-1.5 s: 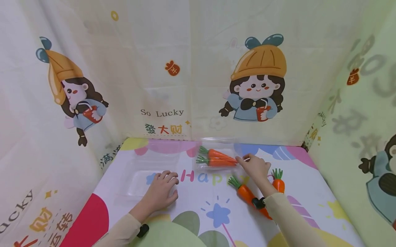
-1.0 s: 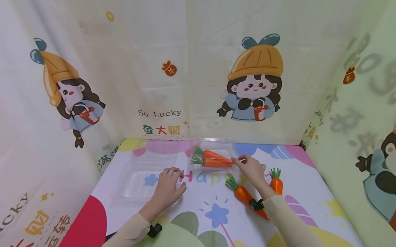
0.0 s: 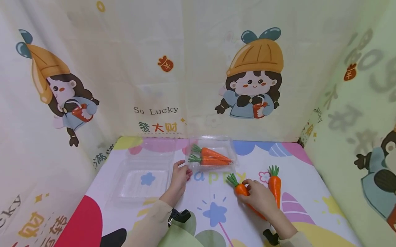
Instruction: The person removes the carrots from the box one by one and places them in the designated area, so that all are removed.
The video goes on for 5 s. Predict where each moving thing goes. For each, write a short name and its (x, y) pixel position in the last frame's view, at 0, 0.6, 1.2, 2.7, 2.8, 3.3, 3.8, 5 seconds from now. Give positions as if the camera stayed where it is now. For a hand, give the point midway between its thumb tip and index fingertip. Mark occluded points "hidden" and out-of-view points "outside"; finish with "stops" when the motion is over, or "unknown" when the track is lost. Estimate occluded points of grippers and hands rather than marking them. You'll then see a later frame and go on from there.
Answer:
clear plastic clamshell box: (212, 154) (211, 156) (211, 162) (212, 172) (212, 173) (213, 172) (212, 173) (214, 179)
orange toy carrot: (212, 161) (211, 164) (211, 171) (212, 183) (212, 183) (211, 183) (211, 184) (213, 189)
orange toy carrot: (213, 154) (213, 157) (212, 163) (213, 174) (213, 173) (213, 174) (213, 174) (215, 180)
orange toy carrot: (247, 197) (263, 193) stops
left hand: (185, 165) (187, 165) (185, 172) (185, 189) (186, 190) (186, 190) (186, 190) (184, 173)
right hand: (242, 193) (262, 186) (257, 180) (242, 188) (243, 187) (243, 189) (242, 191) (246, 195)

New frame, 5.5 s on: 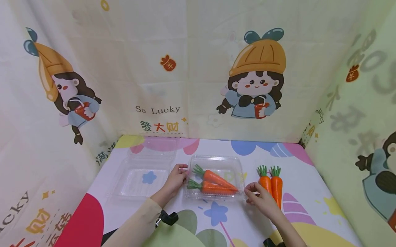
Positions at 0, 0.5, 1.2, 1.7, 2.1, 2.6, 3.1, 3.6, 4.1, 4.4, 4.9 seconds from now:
right hand: (246, 193) (250, 170) (249, 144) (246, 143) (246, 147) (244, 154) (244, 155) (243, 152) (228, 165) (218, 184) (214, 195)

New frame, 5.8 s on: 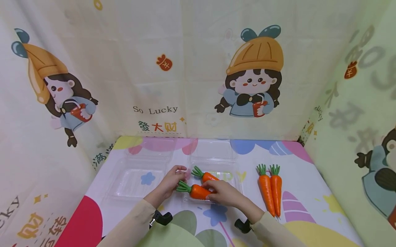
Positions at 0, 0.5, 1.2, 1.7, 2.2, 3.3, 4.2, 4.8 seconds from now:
orange toy carrot: (203, 193) (205, 190) (212, 175) (218, 172) (223, 172) (255, 174) (287, 183) (290, 190)
right hand: (204, 196) (205, 192) (213, 175) (219, 172) (224, 171) (258, 174) (292, 184) (295, 191)

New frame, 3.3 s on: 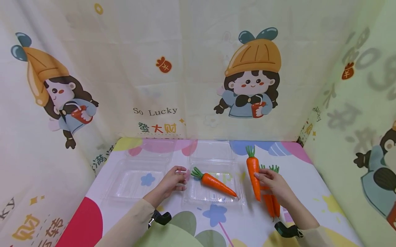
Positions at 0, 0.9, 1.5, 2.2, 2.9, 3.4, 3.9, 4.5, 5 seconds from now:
orange toy carrot: (254, 174) (286, 183) (289, 191) (287, 191) stops
right hand: (257, 175) (291, 184) (295, 191) (293, 191) (297, 186) (296, 183) (290, 180) (274, 178) (259, 176)

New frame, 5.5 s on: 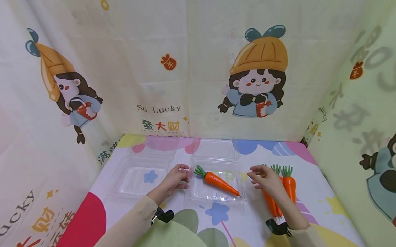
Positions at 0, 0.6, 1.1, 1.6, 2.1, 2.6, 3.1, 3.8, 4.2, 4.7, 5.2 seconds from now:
orange toy carrot: (218, 182) (218, 182) (218, 182) (217, 181) (216, 182) (216, 182) (215, 181) (217, 175) (218, 173) (221, 174) (227, 178)
right hand: (250, 173) (229, 176) (217, 180) (212, 182) (211, 183) (210, 183) (210, 181) (211, 172) (215, 168) (219, 170) (226, 174)

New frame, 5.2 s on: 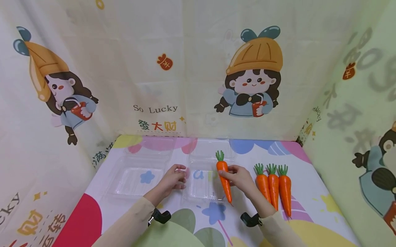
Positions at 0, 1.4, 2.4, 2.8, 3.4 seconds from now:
orange toy carrot: (224, 177) (247, 181) (273, 186) (285, 188) (295, 188)
right hand: (222, 173) (247, 177) (276, 179) (289, 182) (300, 182)

